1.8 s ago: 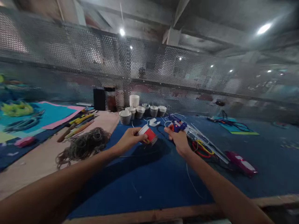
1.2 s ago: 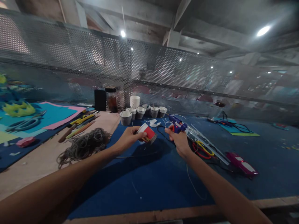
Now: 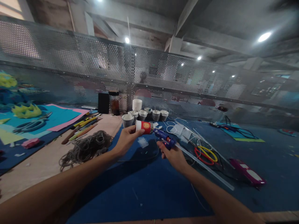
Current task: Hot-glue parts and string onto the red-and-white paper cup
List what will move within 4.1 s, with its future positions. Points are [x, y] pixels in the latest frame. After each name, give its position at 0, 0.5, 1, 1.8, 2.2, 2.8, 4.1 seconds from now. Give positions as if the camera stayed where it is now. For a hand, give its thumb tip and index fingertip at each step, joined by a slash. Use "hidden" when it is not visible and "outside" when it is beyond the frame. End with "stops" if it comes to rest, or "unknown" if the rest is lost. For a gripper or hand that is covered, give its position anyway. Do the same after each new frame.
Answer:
red-and-white paper cup: [144, 127] [144, 127] [143, 127] [144, 128] [146, 131] [149, 139] [148, 135]
blue hot glue gun: [166, 139] [165, 140] [164, 140] [172, 135] [171, 137] [179, 133] [177, 131]
left hand: [145, 130]/[146, 128] [144, 130]/[146, 128] [144, 129]/[146, 127] [144, 129]/[146, 128] [147, 131]/[148, 130] [151, 140]/[152, 140] [149, 134]/[150, 135]
right hand: [158, 143]/[161, 154] [158, 143]/[162, 153] [157, 144]/[161, 153] [163, 136]/[160, 138] [158, 140]/[161, 142] [167, 133]/[167, 133] [168, 131]/[167, 133]

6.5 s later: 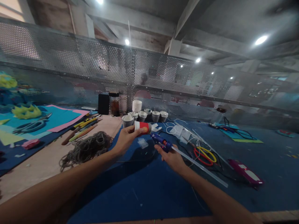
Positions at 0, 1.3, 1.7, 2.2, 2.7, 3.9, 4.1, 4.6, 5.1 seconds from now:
red-and-white paper cup: [143, 128] [151, 141] [152, 141] [150, 140] [146, 131] [144, 128] stops
blue hot glue gun: [162, 142] [176, 134] [176, 134] [174, 134] [173, 137] [166, 140] [166, 140] [164, 141] [163, 142]
left hand: [145, 129]/[146, 128] [153, 143]/[154, 143] [153, 144]/[154, 145] [151, 139]/[152, 143] [147, 133]/[148, 133] [146, 131]/[147, 130] stops
right hand: [156, 146]/[159, 152] [165, 135]/[162, 133] [165, 136]/[164, 134] [165, 135]/[164, 134] [164, 137]/[162, 141] [157, 144]/[160, 151] [157, 145]/[160, 151] unknown

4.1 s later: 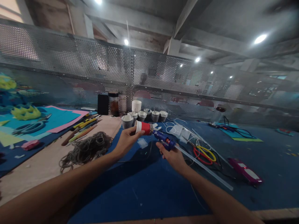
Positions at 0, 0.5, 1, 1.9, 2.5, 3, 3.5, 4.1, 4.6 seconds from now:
red-and-white paper cup: [143, 128] [143, 128] [143, 128] [148, 135] [148, 137] [153, 146] [151, 142] [149, 140] [145, 129]
blue hot glue gun: [165, 140] [164, 141] [163, 142] [170, 138] [174, 134] [174, 133] [174, 133] [174, 133] [171, 136]
left hand: [145, 131]/[147, 130] [145, 130]/[146, 130] [143, 130]/[145, 129] [147, 134]/[149, 134] [149, 137]/[151, 138] [154, 148]/[154, 151] [151, 144]/[152, 144] [150, 139]/[151, 141] [145, 132]/[147, 131]

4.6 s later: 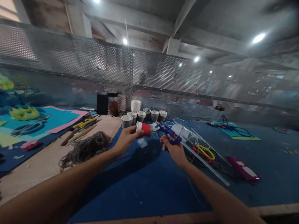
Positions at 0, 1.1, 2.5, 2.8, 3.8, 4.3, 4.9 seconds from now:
blue hot glue gun: [171, 136] [165, 139] [167, 138] [172, 135] [170, 136] [175, 132] [174, 134]
left hand: [145, 131]/[146, 130] [144, 130]/[146, 129] [143, 127]/[144, 126] [146, 131]/[147, 131] [141, 127]/[142, 126] [147, 136]/[149, 135] [143, 128]/[144, 128]
right hand: [163, 136]/[161, 141] [157, 142]/[160, 150] [157, 141]/[159, 147] [160, 138]/[163, 140] [158, 141]/[162, 143] [163, 135]/[166, 136] [163, 136]/[165, 135]

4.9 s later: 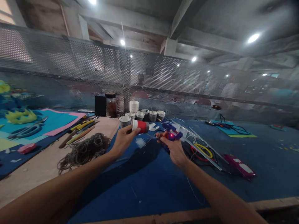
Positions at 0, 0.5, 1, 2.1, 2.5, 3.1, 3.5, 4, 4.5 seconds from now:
red-and-white paper cup: [140, 126] [140, 122] [141, 124] [147, 136] [149, 140] [149, 139] [148, 138] [147, 136] [141, 128]
blue hot glue gun: [172, 133] [175, 132] [166, 136] [172, 132] stops
right hand: [161, 136]/[163, 135] [167, 130]/[165, 132] [162, 135]/[158, 141] [161, 135]/[160, 134] [162, 133]/[162, 132] [163, 133]/[164, 131] [164, 132]/[165, 131] [165, 131]/[164, 131] [166, 130]/[163, 132]

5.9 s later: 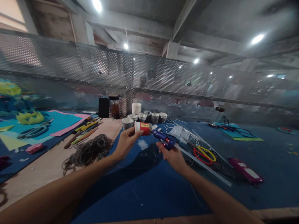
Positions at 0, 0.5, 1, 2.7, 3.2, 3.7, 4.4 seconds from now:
red-and-white paper cup: [143, 129] [143, 129] [142, 128] [148, 137] [150, 139] [152, 141] [148, 136]
blue hot glue gun: [164, 140] [164, 140] hidden [172, 137] stops
left hand: [144, 130]/[145, 129] [144, 131]/[145, 129] [143, 130]/[145, 129] [149, 139]/[150, 138] unknown

